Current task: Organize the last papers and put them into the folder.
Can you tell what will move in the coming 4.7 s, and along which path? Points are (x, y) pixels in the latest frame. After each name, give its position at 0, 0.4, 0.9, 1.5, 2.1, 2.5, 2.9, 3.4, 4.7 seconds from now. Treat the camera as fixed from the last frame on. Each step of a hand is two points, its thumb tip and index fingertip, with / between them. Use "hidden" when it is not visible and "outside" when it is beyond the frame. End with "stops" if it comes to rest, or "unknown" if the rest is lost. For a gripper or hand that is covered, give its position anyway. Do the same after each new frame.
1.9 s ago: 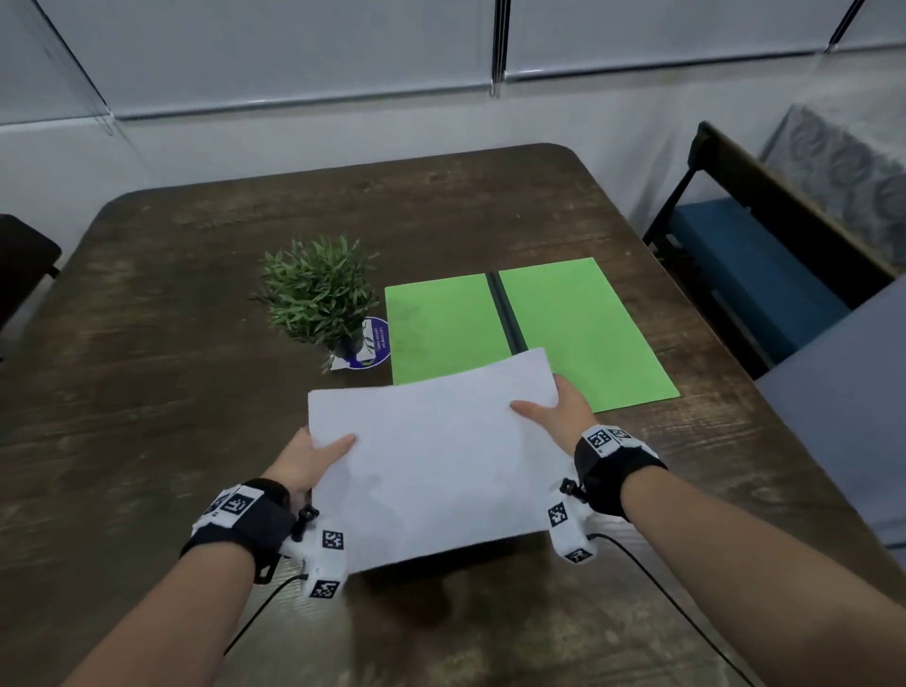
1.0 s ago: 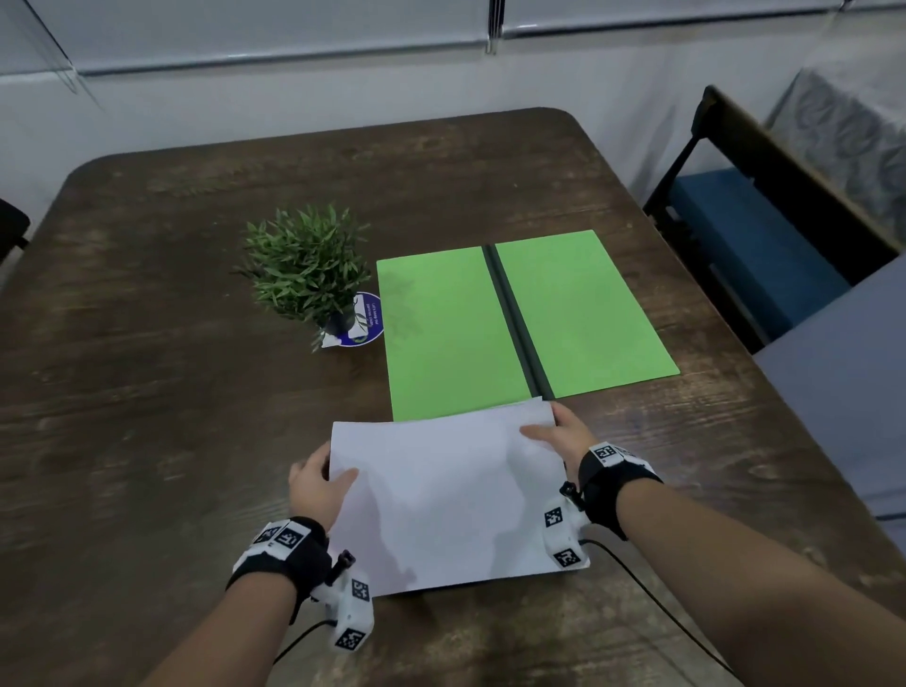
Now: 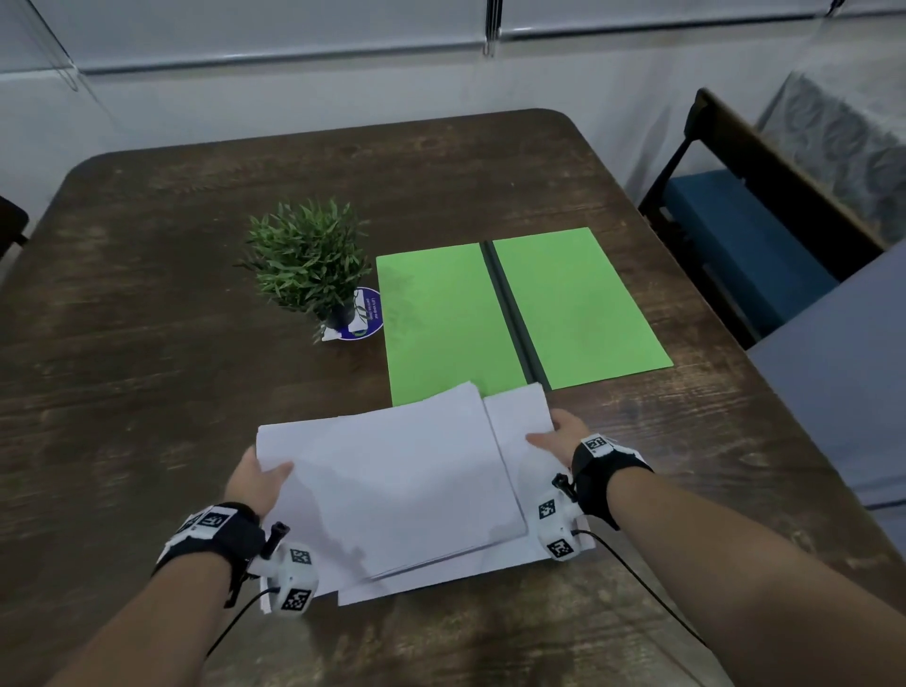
stack of white papers: (411, 493) (394, 482) (406, 425) (410, 466) (401, 484) (408, 481) (409, 408) (419, 404) (411, 399)
left hand: (290, 465)/(279, 454) (309, 456)/(279, 474) (213, 445)/(297, 467) (286, 483)/(287, 486) (311, 467)/(297, 485) (313, 479)/(300, 466) (302, 424)/(284, 390) (276, 390)/(296, 398) (310, 363)/(298, 337)
right hand: (528, 441)/(534, 428) (560, 229)/(560, 213) (491, 322)/(491, 307) (499, 368)/(492, 355) (471, 416)/(477, 407) (466, 430)/(481, 431) (496, 394)/(513, 365) (545, 324)/(528, 344) (515, 392)/(538, 361)

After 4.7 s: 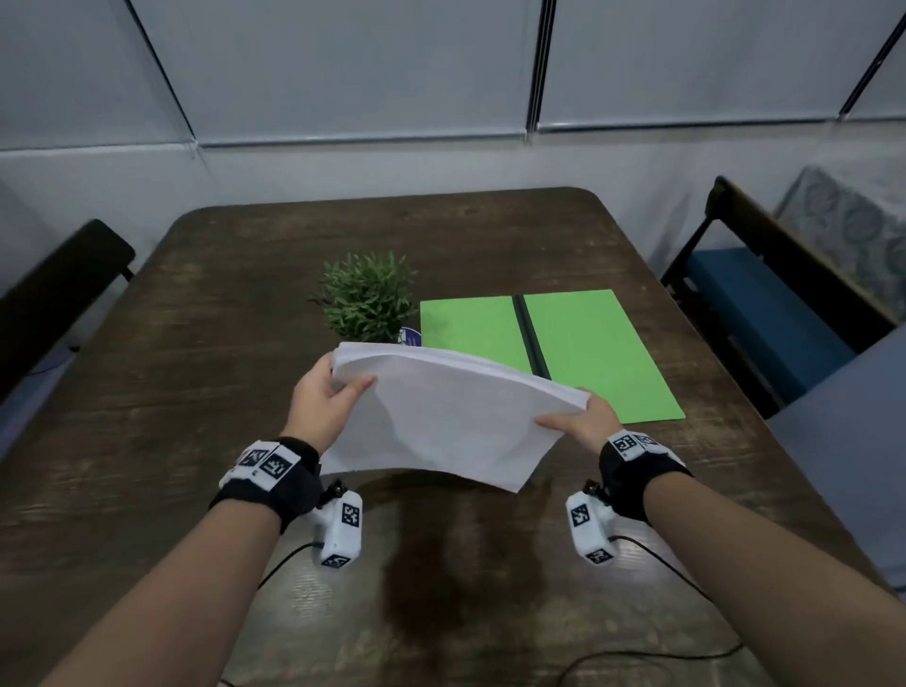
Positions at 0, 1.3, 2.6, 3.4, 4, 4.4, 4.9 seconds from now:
stack of white papers: (446, 414) (440, 372) (437, 367) (438, 355) (420, 364) (418, 354) (420, 356)
left hand: (371, 374)/(363, 353) (404, 369)/(371, 343) (374, 303)/(349, 291) (389, 339)/(365, 319) (380, 363)/(349, 337) (372, 339)/(346, 321) (375, 319)/(364, 299)
right hand: (534, 417)/(556, 395) (462, 377)/(481, 350) (499, 289)/(515, 296) (481, 338)/(496, 310) (474, 367)/(491, 325) (460, 310)/(477, 305) (489, 286)/(472, 296)

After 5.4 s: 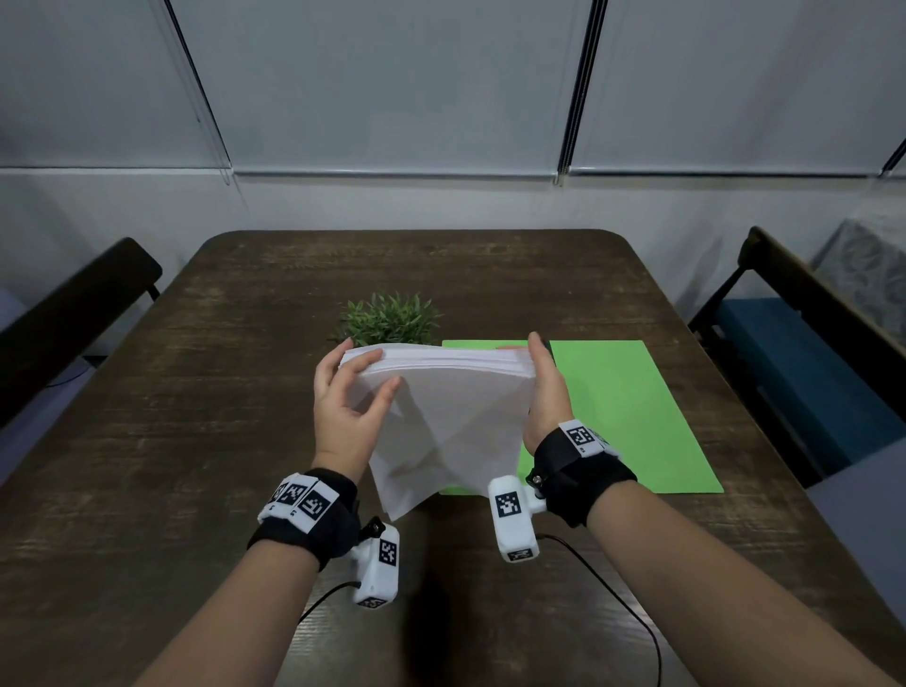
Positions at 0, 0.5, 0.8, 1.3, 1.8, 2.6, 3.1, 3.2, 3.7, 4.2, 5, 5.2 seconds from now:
stack of white papers: (444, 422) (444, 421) (445, 446) (458, 597) (452, 596) (463, 601) (462, 603) (460, 605) (461, 605) (458, 602) (464, 603) (468, 600)
left hand: (394, 383)/(378, 351) (400, 425)/(371, 396) (394, 421)/(374, 408) (406, 547)/(399, 549) (406, 532)/(384, 549) (421, 565)/(392, 567) (408, 555)/(391, 564) (404, 560)/(388, 564) (406, 570)/(403, 569) (399, 599)/(379, 573) (388, 599)/(375, 575) (389, 598)/(375, 577)
right hand: (522, 334)/(499, 357) (486, 428)/(501, 401) (488, 428)/(502, 409) (494, 559)/(508, 536) (506, 552)/(531, 522) (497, 568)/(538, 546) (522, 594)/(535, 605) (521, 614)/(533, 622) (539, 630)/(548, 625) (547, 595)/(545, 616) (577, 561)/(584, 576) (562, 568)/(583, 570)

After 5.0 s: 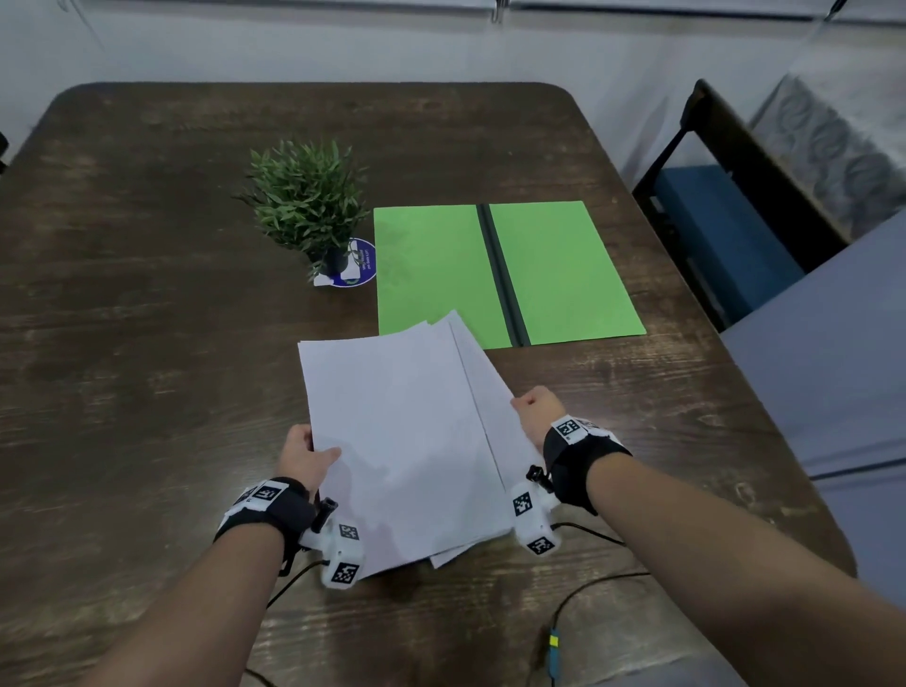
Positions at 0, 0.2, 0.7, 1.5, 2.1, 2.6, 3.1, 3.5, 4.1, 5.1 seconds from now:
stack of white papers: (411, 445) (414, 442) (411, 433) (409, 436) (406, 307) (379, 318) (374, 315) (374, 317) (373, 321) (381, 323)
left hand: (338, 451)/(323, 433) (339, 451)/(323, 435) (341, 450)/(326, 441) (359, 431)/(348, 433) (340, 340)/(333, 300) (328, 315)/(289, 285) (325, 299)/(261, 260) (313, 290)/(257, 263) (288, 269)/(287, 241) (328, 325)/(284, 290)
right hand: (514, 397)/(520, 409) (500, 404)/(519, 404) (524, 264)/(534, 259) (450, 396)/(491, 398) (438, 329)/(446, 307) (422, 319)/(445, 281) (412, 258)/(483, 179) (428, 253)/(464, 167) (436, 261)/(431, 225) (422, 312)/(448, 283)

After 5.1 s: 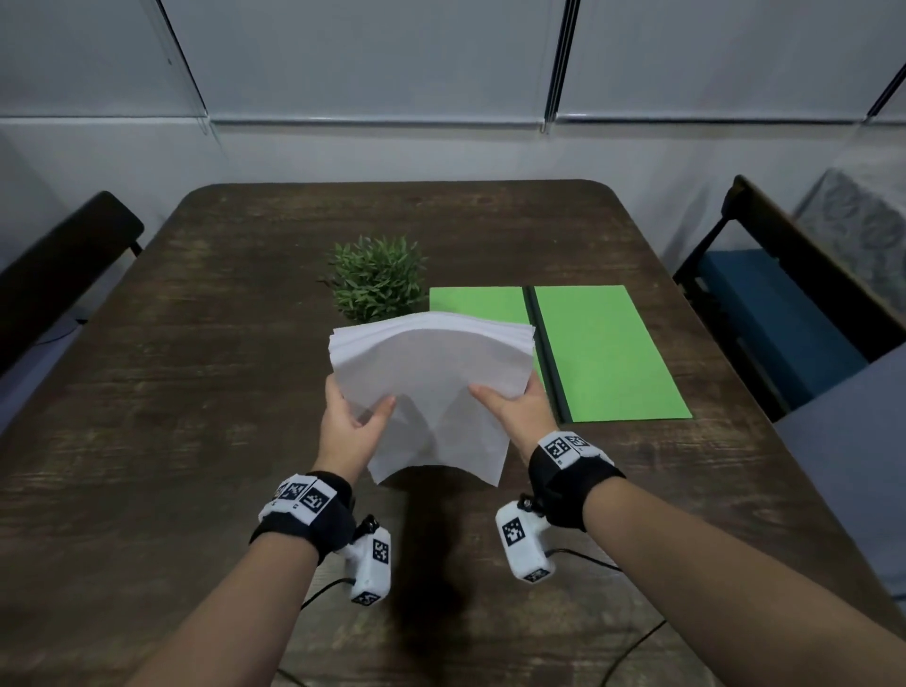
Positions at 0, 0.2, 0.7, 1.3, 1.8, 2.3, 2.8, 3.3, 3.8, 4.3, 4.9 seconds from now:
stack of white papers: (435, 395) (433, 397) (357, 448) (309, 473) (298, 463) (298, 463) (298, 463) (298, 463) (298, 463) (298, 463) (308, 476)
open green folder: (545, 351) (545, 351) (545, 351) (545, 351) (545, 351) (544, 351) (546, 382) (548, 483) (551, 511) stops
left hand: (391, 397)/(359, 366) (386, 425)/(365, 398) (295, 448)/(290, 450) (242, 468)/(221, 453) (406, 388)/(386, 383) (496, 394)/(457, 361) (500, 440)/(456, 399) (490, 571)/(438, 506) (438, 536)/(403, 519) (246, 472)/(208, 469) (278, 438)/(245, 466)
right hand: (472, 389)/(496, 364) (474, 423)/(488, 398) (389, 434)/(401, 427) (347, 451)/(379, 445) (490, 419)/(543, 409) (575, 381)/(611, 359) (590, 446)/(622, 411) (602, 578)/(643, 526) (589, 544)/(629, 514) (377, 476)/(405, 447) (335, 452)/(374, 455)

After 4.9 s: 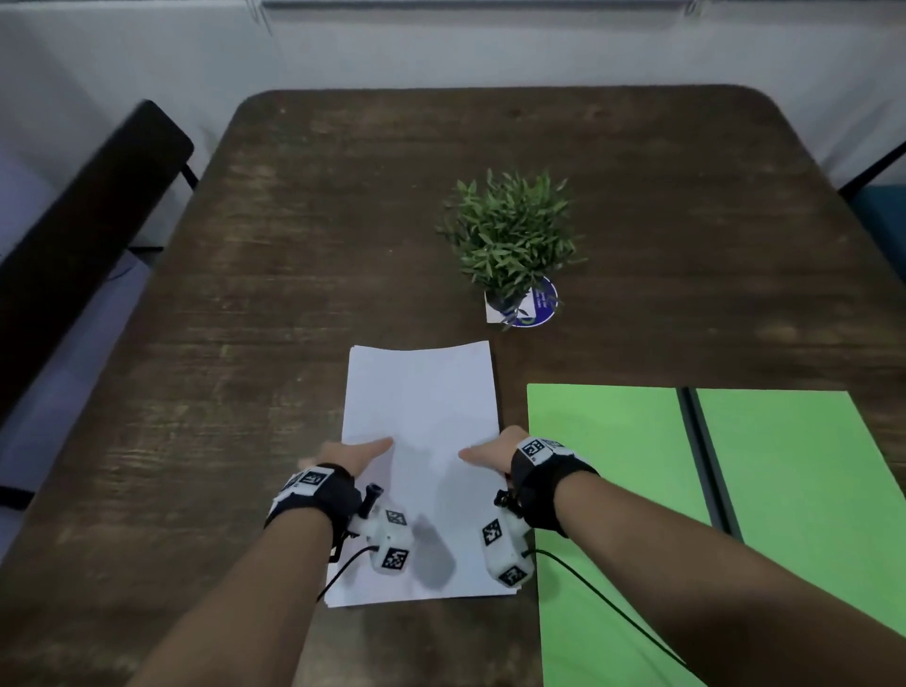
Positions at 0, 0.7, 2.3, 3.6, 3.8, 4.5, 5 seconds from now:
stack of white papers: (422, 467) (459, 476) (831, 430) outside outside outside (891, 421)
left hand: (398, 434)/(353, 453) (421, 459)/(400, 449) (849, 455)/(833, 441) outside outside outside (894, 385)/(846, 357)
right hand: (462, 451)/(498, 448) (500, 486)/(510, 467) outside/(897, 424) outside outside outside outside

